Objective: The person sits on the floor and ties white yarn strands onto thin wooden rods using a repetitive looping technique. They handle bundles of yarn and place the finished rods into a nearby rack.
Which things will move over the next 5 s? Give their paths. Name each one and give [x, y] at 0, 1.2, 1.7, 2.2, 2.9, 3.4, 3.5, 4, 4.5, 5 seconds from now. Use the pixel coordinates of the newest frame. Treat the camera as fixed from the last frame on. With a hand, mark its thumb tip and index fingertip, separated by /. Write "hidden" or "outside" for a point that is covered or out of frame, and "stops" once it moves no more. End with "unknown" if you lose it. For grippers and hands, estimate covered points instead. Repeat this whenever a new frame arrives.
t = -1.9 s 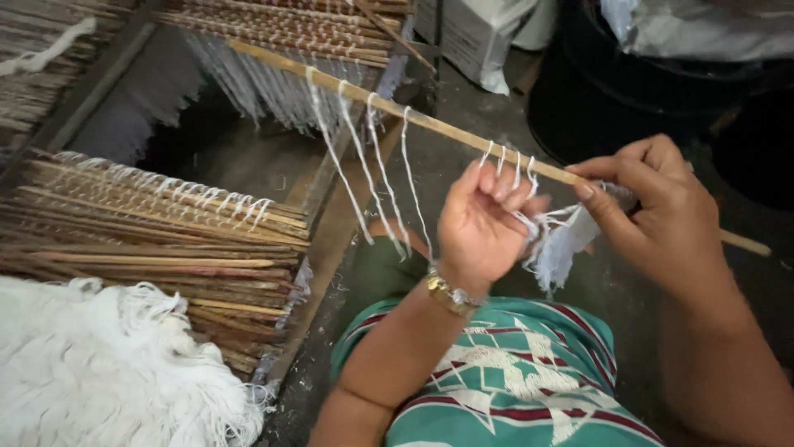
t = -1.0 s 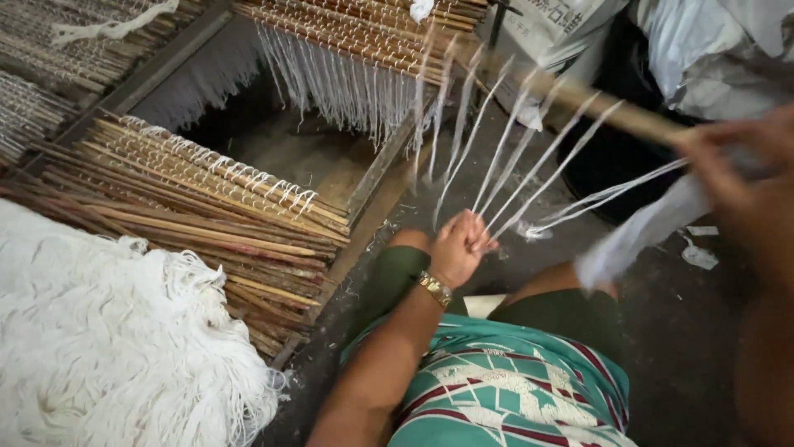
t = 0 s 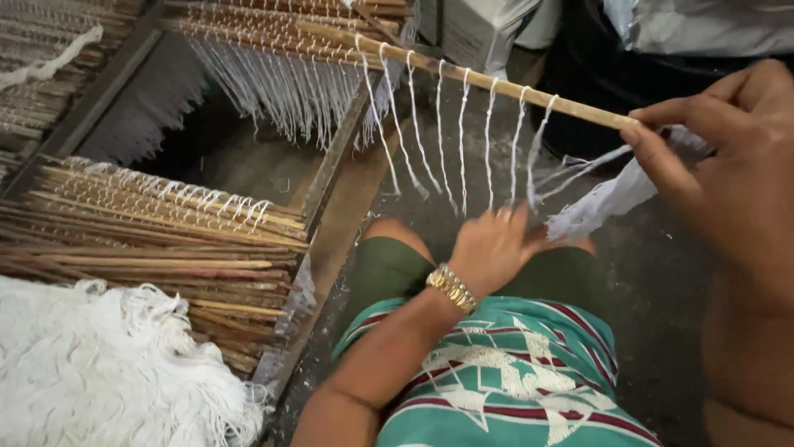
thin wooden rod with looped white strands: [546, 101] [506, 163] [422, 131] [397, 141] [398, 119] [383, 127] [394, 132] [374, 121] [389, 131] [402, 105]
small bundle of white yarn: [618, 192] [567, 225] [571, 242] [557, 244] [560, 241] [557, 233] [560, 230] [556, 228] [569, 234] [554, 228]
left hand: [547, 246]/[528, 204] [526, 161]/[552, 162] [568, 219]/[573, 211] [535, 200]/[548, 203] [554, 206]/[551, 207] [543, 202]/[552, 202] [528, 195]/[540, 195] [543, 203]/[547, 200] [474, 174]/[484, 180] [493, 171]/[495, 189]
right hand: [627, 123]/[643, 105] [607, 199]/[599, 181] [600, 200]/[604, 188] [581, 207]/[600, 202] [594, 193]/[589, 192] [585, 204]/[589, 194] [590, 202]/[588, 188] [580, 203]/[588, 180] [598, 197]/[603, 191] [591, 180]/[587, 179]

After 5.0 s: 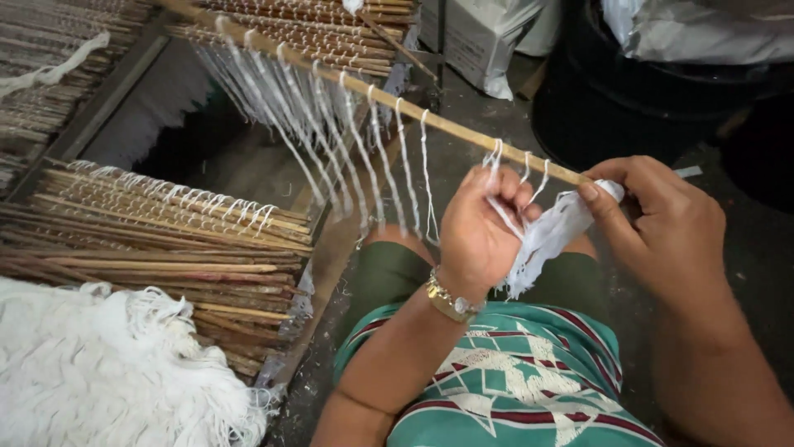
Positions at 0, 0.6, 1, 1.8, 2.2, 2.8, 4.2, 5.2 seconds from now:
thin wooden rod with looped white strands: [403, 108] [397, 107] [398, 114] [468, 80] [476, 97] [370, 96] [306, 93] [296, 107]
small bundle of white yarn: [553, 231] [554, 225] [539, 218] [623, 199] [610, 205] [570, 223] [584, 218] [558, 230]
left hand: [494, 175]/[495, 193] [494, 170]/[493, 197] [428, 162]/[446, 160] [492, 136]/[501, 78] [522, 151]/[535, 97] [560, 177]/[570, 159] [572, 213]/[574, 205] [550, 204]/[553, 199]
right hand: [590, 184]/[587, 183] [589, 181]/[586, 182] [582, 182]/[589, 172] [661, 138]/[668, 131] [645, 145]/[652, 142] [628, 171]/[601, 163] [618, 181]/[592, 184] [573, 193]/[586, 190]

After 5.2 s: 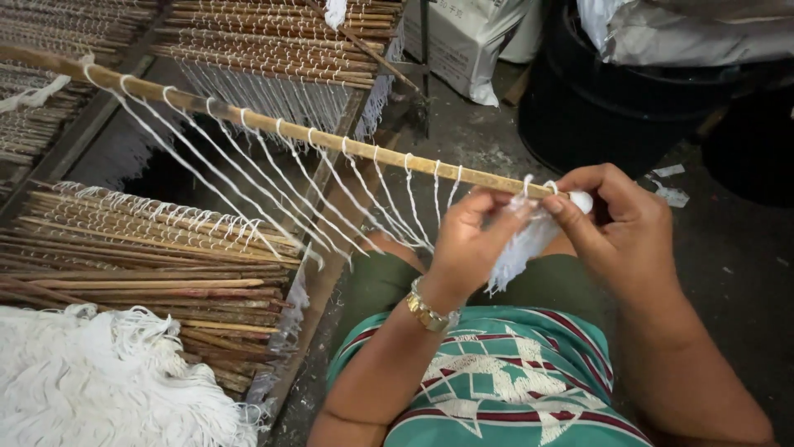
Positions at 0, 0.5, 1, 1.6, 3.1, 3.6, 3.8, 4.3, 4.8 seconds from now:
thin wooden rod with looped white strands: [273, 125] [294, 128] [238, 155] [266, 148] [216, 136] hidden outside hidden hidden
small bundle of white yarn: [531, 236] [524, 241] [550, 284] [571, 318] stops
left hand: [526, 210]/[529, 205] [497, 197]/[513, 184] [398, 175]/[419, 164] [450, 190]/[465, 175] [487, 193]/[478, 195] [463, 226]/[465, 256] [451, 265]/[458, 281] [464, 283]/[465, 290] [466, 283]/[473, 287]
right hand: [547, 199]/[560, 195] [576, 214]/[569, 207] unknown

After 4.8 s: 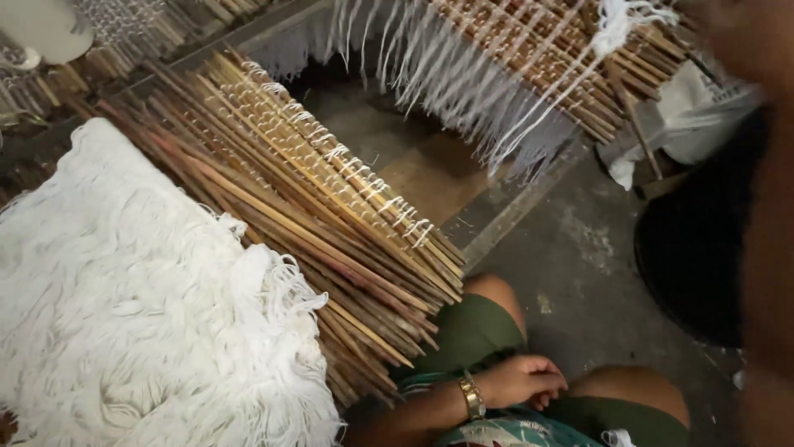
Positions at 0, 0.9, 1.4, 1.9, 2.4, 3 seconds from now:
thin wooden rod with looped white strands: hidden [505, 79] [492, 103] stops
left hand: [562, 379]/[563, 386] [562, 382]/[570, 391] [568, 380]/[578, 389] [569, 387]/[565, 397] [574, 378]/[572, 384] [573, 369]/[581, 367]
right hand: [675, 5]/[677, 2] [567, 138]/[567, 126] [554, 155]/[561, 124] [419, 277]/[405, 254] [418, 270]/[407, 255] [371, 302]/[385, 282]

